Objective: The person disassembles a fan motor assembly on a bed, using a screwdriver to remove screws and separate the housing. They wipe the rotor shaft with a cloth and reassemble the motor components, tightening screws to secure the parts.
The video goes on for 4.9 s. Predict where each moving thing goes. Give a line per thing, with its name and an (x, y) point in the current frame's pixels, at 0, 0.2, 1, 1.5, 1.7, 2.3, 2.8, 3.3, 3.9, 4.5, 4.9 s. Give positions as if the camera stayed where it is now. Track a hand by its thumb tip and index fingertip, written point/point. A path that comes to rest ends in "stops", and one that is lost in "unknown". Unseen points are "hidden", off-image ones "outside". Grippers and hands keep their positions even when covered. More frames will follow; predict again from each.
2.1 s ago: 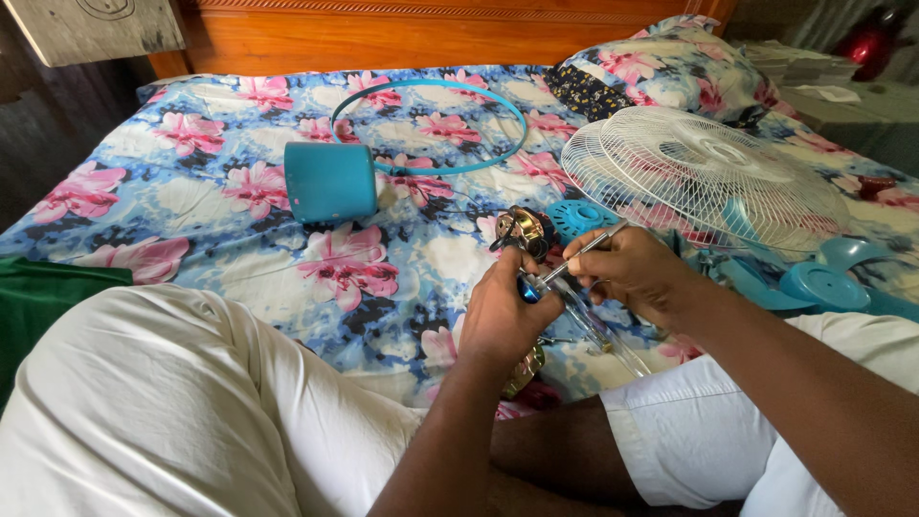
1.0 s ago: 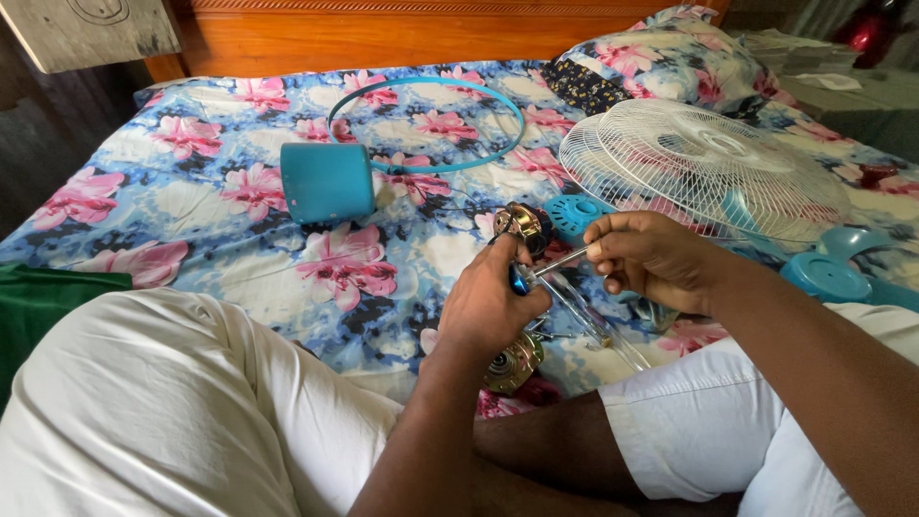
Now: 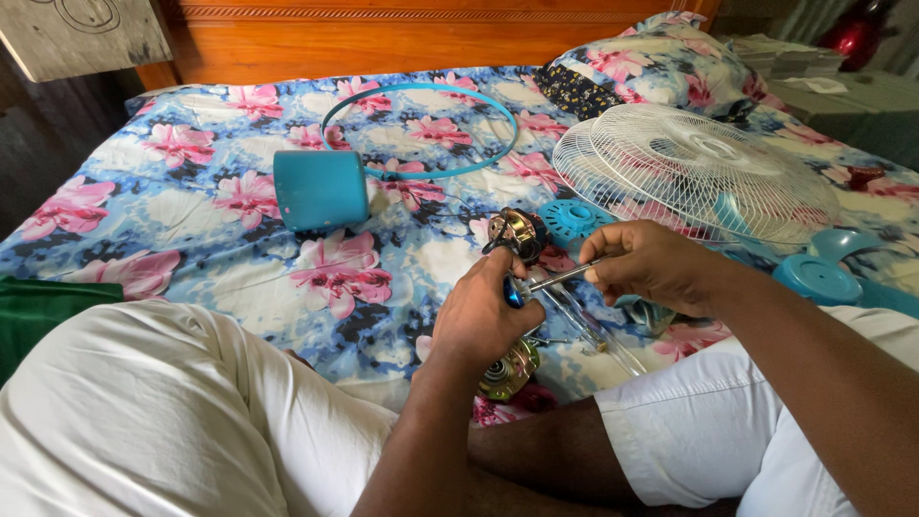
blue rotor with steel shaft: (537, 284) (537, 283) (541, 281) (532, 272) (517, 260) (442, 269) (498, 267) stops
left hand: (534, 310)/(514, 276) (536, 308)/(514, 276) (542, 304)/(521, 274) (533, 296)/(510, 269) (518, 281)/(486, 265) (455, 283)/(415, 283) (496, 279)/(488, 291) stops
right hand: (589, 274)/(586, 268) (590, 268)/(587, 264) (589, 270)/(592, 258) (611, 233)/(599, 231) (612, 229)/(600, 231) (503, 315)/(497, 297) (515, 239)/(501, 245) (520, 234)/(510, 244) (519, 235)/(513, 242) (521, 239)/(513, 242) (521, 249)/(519, 250)

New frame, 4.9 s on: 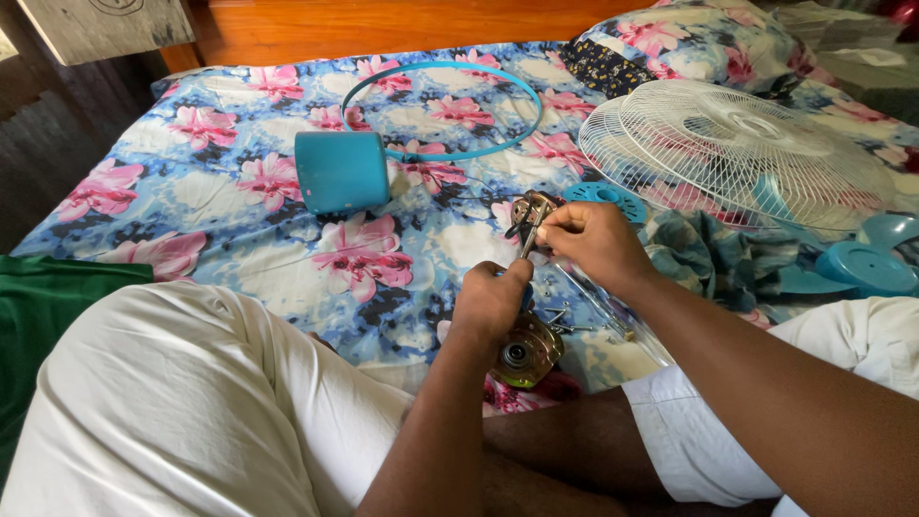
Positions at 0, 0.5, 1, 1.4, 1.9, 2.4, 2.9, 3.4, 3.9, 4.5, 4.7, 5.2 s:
blue rotor with steel shaft: (526, 251) (533, 250) (524, 252) (527, 253) (530, 258) (528, 253) (541, 281) (532, 293) (529, 294) (534, 299) (534, 302) (559, 300)
small white plastic spacer: hidden hidden hidden hidden hidden hidden hidden (534, 297) (532, 297) (536, 305) (537, 307) (562, 303)
left hand: (525, 266)/(508, 276) (528, 262)/(528, 286) (528, 264)/(503, 279) (535, 267)/(504, 276) (542, 272)/(506, 273) (542, 276)/(503, 268) (520, 241)/(496, 248) (504, 235)/(498, 233) (493, 227)/(494, 234) (511, 233)/(518, 241) (507, 231)/(515, 247) (508, 223)/(516, 237)
right hand: (544, 232)/(541, 233) (552, 236)/(556, 237) (546, 229)/(538, 240) (549, 230)/(541, 234) (555, 226)/(539, 235) (556, 216)/(545, 224) (542, 215)/(531, 222) (520, 228)/(513, 233) (517, 231)/(509, 238) (521, 235)/(511, 245) (518, 242)/(506, 247) (530, 242)/(518, 251)

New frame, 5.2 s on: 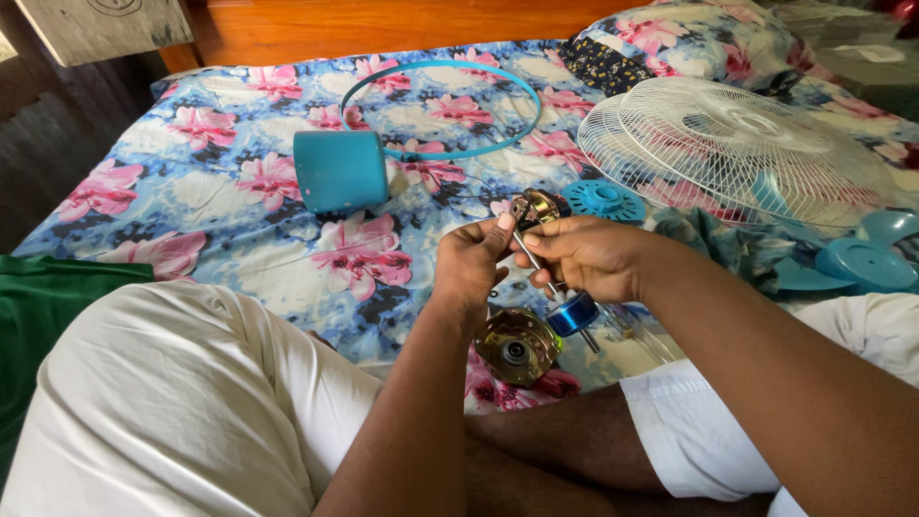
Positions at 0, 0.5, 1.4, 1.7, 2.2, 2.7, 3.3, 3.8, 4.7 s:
blue rotor with steel shaft: (557, 294) (549, 295) (552, 293) (561, 293) (611, 283) (621, 285) (619, 295) stops
left hand: (505, 218)/(514, 232) (497, 211)/(508, 229) (511, 223)/(515, 222) (508, 220)/(510, 227) (534, 251)/(535, 245) (526, 251)/(530, 247) (530, 267)/(524, 256) (527, 259)/(517, 257) (489, 283)/(484, 280)
right hand: (528, 237)/(516, 246) (524, 240)/(512, 242) (524, 232)/(513, 238) (521, 238)/(510, 244) (556, 260)/(557, 269) (557, 257)/(553, 271) (555, 271)/(555, 277) (549, 273)/(550, 275) (564, 264)/(567, 267)

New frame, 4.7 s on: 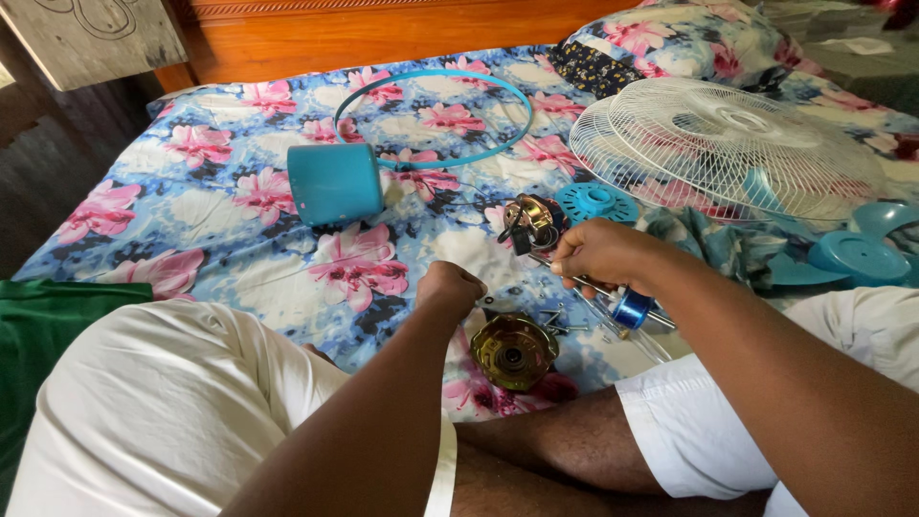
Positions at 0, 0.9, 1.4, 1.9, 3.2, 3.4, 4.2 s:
blue rotor with steel shaft: (609, 296) (549, 245) (543, 241) (554, 258) (549, 257) (552, 259) (540, 251)
blue and white cloth: (707, 247) (707, 247) (658, 231) (523, 231) (638, 307) stops
small white plastic spacer: hidden hidden hidden hidden (543, 258) (546, 261) (641, 170)
left hand: (484, 291)/(479, 289) (561, 256)/(561, 265) (554, 260)/(542, 249) (578, 276)/(556, 295) (573, 291)/(537, 258) (579, 294)/(542, 260) (559, 280)/(528, 260)
right hand: (556, 270)/(559, 273) (620, 188)/(621, 188) (665, 195)/(664, 205) (569, 201)/(555, 200) (551, 262)/(542, 256) (555, 269)/(547, 264) (650, 167)/(650, 154)

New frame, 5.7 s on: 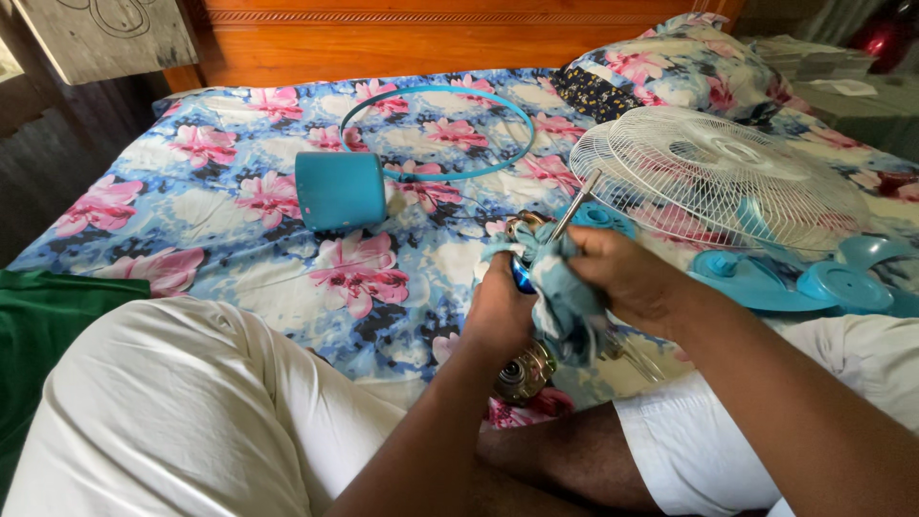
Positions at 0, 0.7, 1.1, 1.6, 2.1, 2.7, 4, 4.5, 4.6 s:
blue rotor with steel shaft: (543, 256) (557, 258) (534, 257) (520, 256) (626, 209) (547, 343) (430, 275) (458, 272) (458, 273)
blue and white cloth: (561, 290) (543, 318) (528, 319) (544, 287) (557, 272) (749, 223) (657, 328) stops
small white plastic spacer: hidden hidden hidden hidden hidden hidden (480, 306) (508, 251) (516, 233)
left hand: (545, 291)/(524, 256) (519, 320)/(502, 273) (484, 265)/(485, 282) (541, 320)/(499, 259) (571, 297)/(555, 311) (558, 383)/(542, 377) (464, 296)/(433, 289) (487, 300)/(457, 280) (487, 301)/(461, 279)
right hand: (555, 263)/(539, 263) (542, 280)/(535, 289) (528, 289)/(525, 296) (564, 257)/(557, 238) (584, 227)/(572, 239) (751, 192)/(743, 196) (488, 313)/(477, 288) (521, 245)/(507, 251) (541, 232)/(524, 233)

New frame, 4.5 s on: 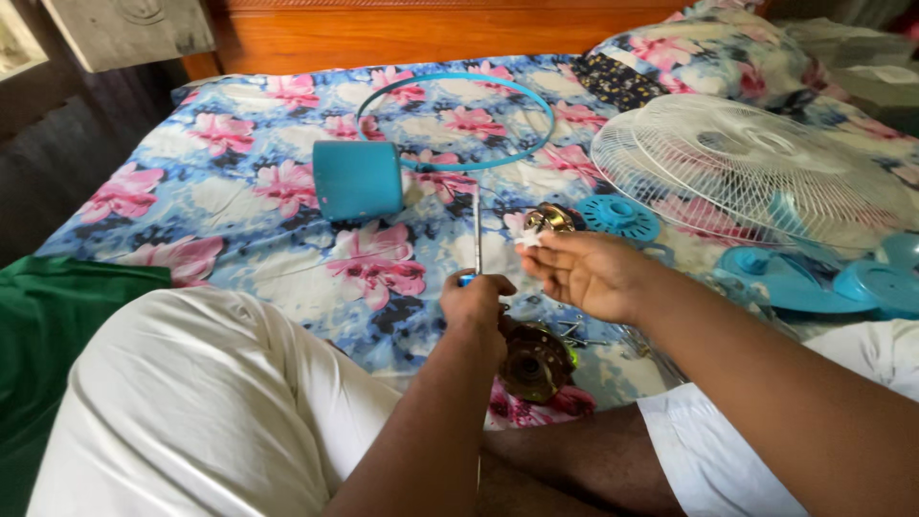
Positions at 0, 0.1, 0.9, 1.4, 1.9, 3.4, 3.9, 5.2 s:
blue rotor with steel shaft: (477, 261) (476, 262) (533, 260) (537, 261) (571, 264) (451, 250) (450, 254) (435, 269)
small white plastic spacer: (528, 240) (538, 221) (599, 184) (603, 194) (581, 236) (453, 258) (452, 263) (441, 280)
left hand: (507, 290)/(476, 270) (506, 291)/(479, 268) (543, 301)/(536, 262) (549, 302)/(532, 263) (595, 300)/(553, 274) (486, 273)/(452, 256) (485, 275)/(453, 259) (475, 283)/(442, 280)
right hand: (542, 233)/(528, 240) (564, 220)/(547, 221) (618, 185)/(606, 180) (623, 196)/(612, 185) (597, 236)/(595, 216) (534, 303)/(534, 290) (520, 311)/(513, 296) (522, 287)/(524, 290)

